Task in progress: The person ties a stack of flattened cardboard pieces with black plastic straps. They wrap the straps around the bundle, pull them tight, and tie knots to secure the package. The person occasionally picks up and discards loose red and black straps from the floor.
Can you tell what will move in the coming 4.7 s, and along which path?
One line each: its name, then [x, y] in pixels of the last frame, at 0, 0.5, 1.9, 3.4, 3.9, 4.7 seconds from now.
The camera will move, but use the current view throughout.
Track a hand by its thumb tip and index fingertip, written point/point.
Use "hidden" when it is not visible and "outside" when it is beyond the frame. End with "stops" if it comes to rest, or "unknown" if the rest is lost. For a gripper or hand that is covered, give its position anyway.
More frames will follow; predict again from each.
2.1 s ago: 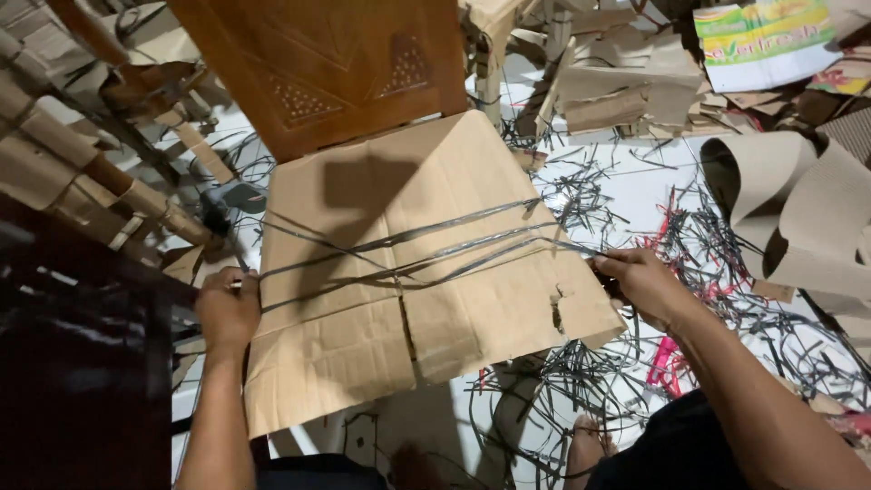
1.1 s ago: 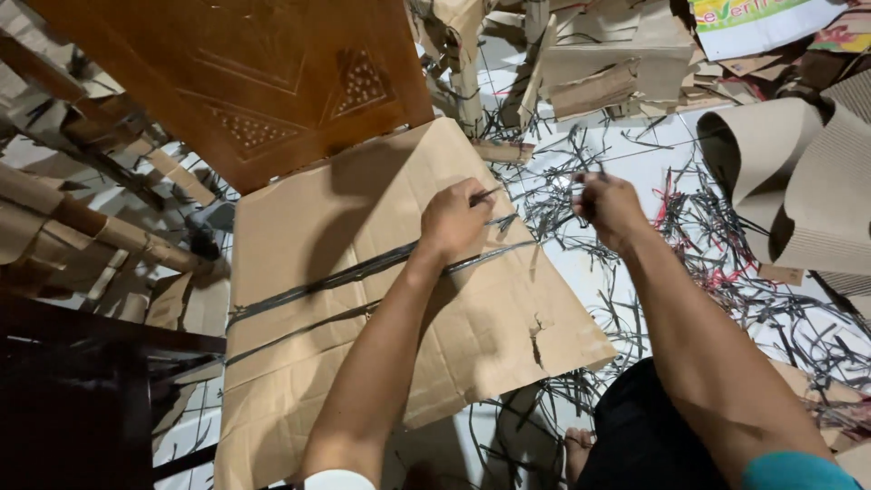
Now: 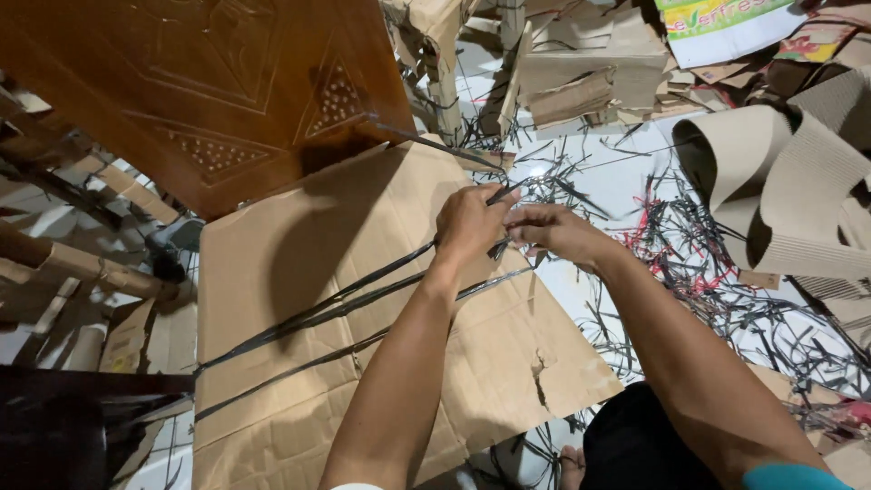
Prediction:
left hand: [508, 195]/[509, 213] [507, 199]/[515, 195] [526, 209]/[523, 213] [545, 204]/[529, 203] [522, 192]/[530, 211] [504, 198]/[507, 210]
right hand: [517, 232]/[505, 220] [505, 227]/[506, 230] [648, 89]/[644, 112] [635, 91]/[615, 113] [551, 178]/[540, 172] [539, 153]/[544, 176]

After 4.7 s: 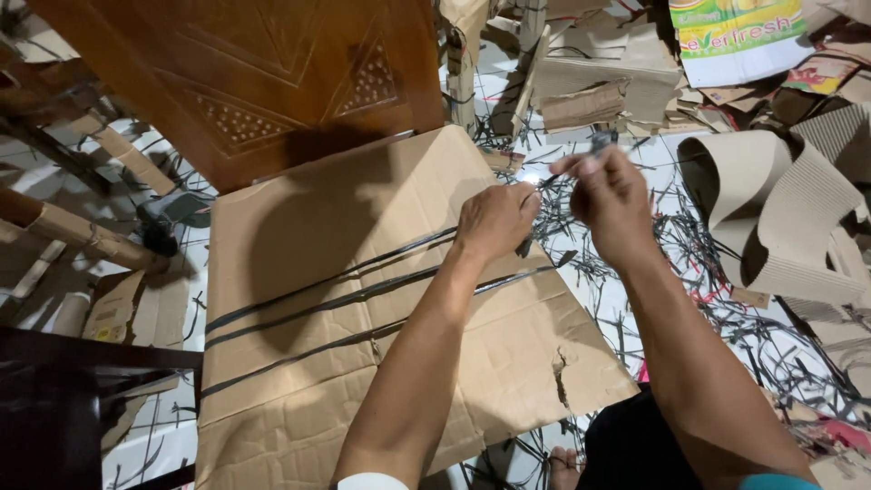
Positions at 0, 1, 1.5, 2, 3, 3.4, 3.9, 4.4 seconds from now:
black plastic strap: [429, 238] [357, 242] [370, 230] [408, 217] [398, 240] [403, 236] [403, 241] [388, 231]
left hand: [534, 197]/[532, 209] [195, 304]/[189, 316] [230, 307]/[235, 315] [318, 240]/[323, 234] [512, 194]/[511, 208] [523, 206]/[519, 200] [510, 186]/[517, 207] [480, 176]/[490, 190]
right hand: [581, 155]/[580, 178] [532, 160]/[529, 194] [560, 137]/[547, 169] [563, 140]/[544, 170] [603, 120]/[607, 105] [528, 107]/[523, 130] [532, 174]/[525, 179] [504, 209]/[505, 205]

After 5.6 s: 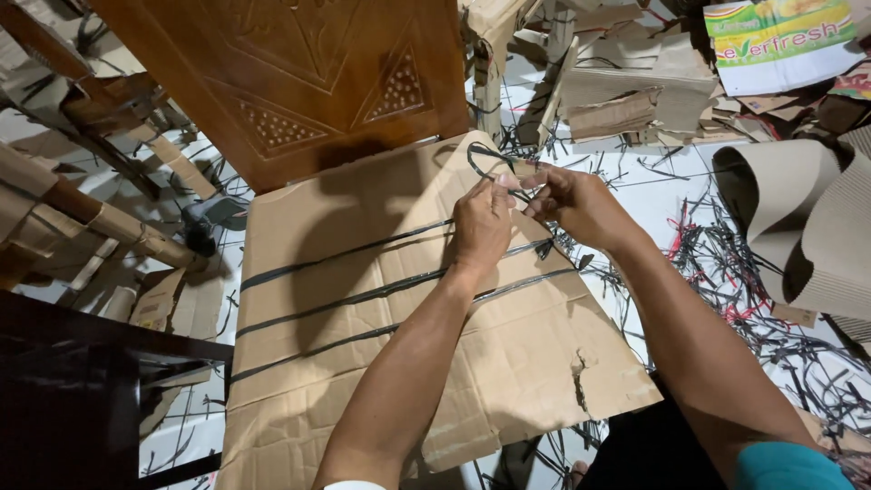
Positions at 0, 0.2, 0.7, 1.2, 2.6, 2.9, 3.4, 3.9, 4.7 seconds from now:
left hand: [501, 181]/[517, 196] [504, 179]/[519, 196] [510, 183]/[524, 200] [512, 183]/[525, 202] [529, 162]/[529, 182] [532, 184]/[533, 174] [526, 180]/[532, 180] [521, 174]/[531, 180] [520, 178]/[524, 187]
right hand: [537, 211]/[523, 190] [536, 217]/[521, 200] [531, 203]/[529, 199] [538, 213]/[549, 208] [557, 198]/[558, 207] [555, 184]/[557, 192] [539, 193]/[533, 201] [556, 219]/[557, 238] [535, 194]/[532, 193]

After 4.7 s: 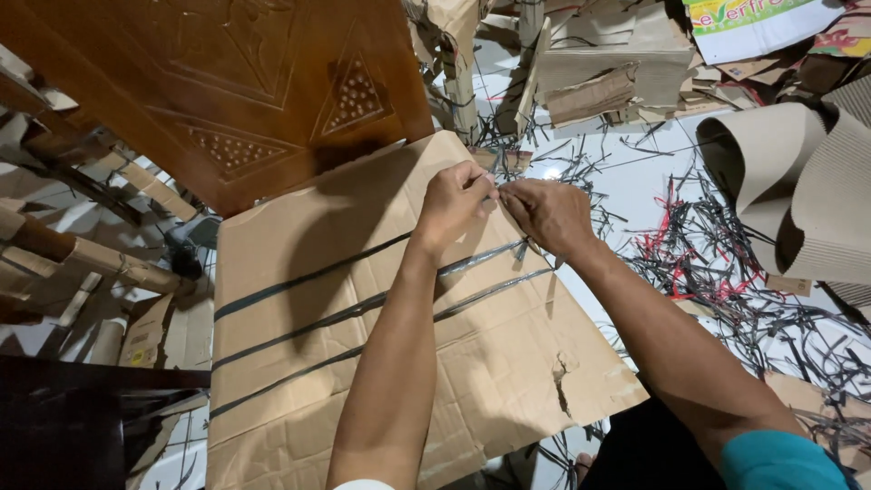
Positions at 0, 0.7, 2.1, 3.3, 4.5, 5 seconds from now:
black plastic strap: [381, 246] [392, 243] [395, 242] [405, 236] [391, 243] [395, 242]
left hand: [488, 180]/[493, 188] [507, 186]/[512, 193] [486, 174]/[495, 185] [516, 194]/[517, 197] [499, 201]/[486, 172] [492, 195]/[494, 184]
right hand: [506, 194]/[504, 193] [521, 189]/[519, 192] [524, 186]/[521, 196] [521, 168]/[525, 177] [509, 192]/[506, 191] [511, 195]/[505, 197]

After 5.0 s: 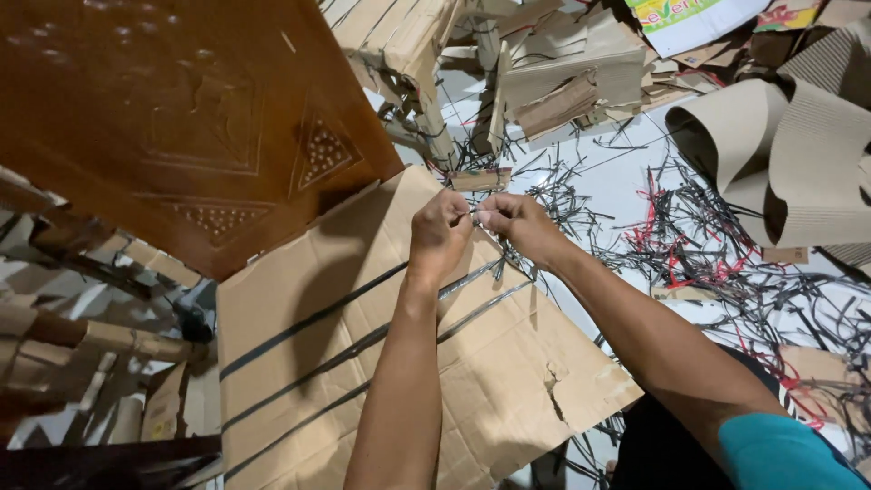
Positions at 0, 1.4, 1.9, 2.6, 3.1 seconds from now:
black plastic strap: [378, 279] [383, 281] [375, 281] [386, 280] [394, 271]
left hand: [464, 219]/[464, 209] [464, 198]/[473, 219] [460, 196]/[460, 201] [475, 212]/[476, 226] [478, 205]/[478, 223]
right hand: [481, 216]/[476, 219] [506, 191]/[505, 210] [501, 194]/[500, 211] [627, 224]/[632, 237] [698, 321]/[696, 329]

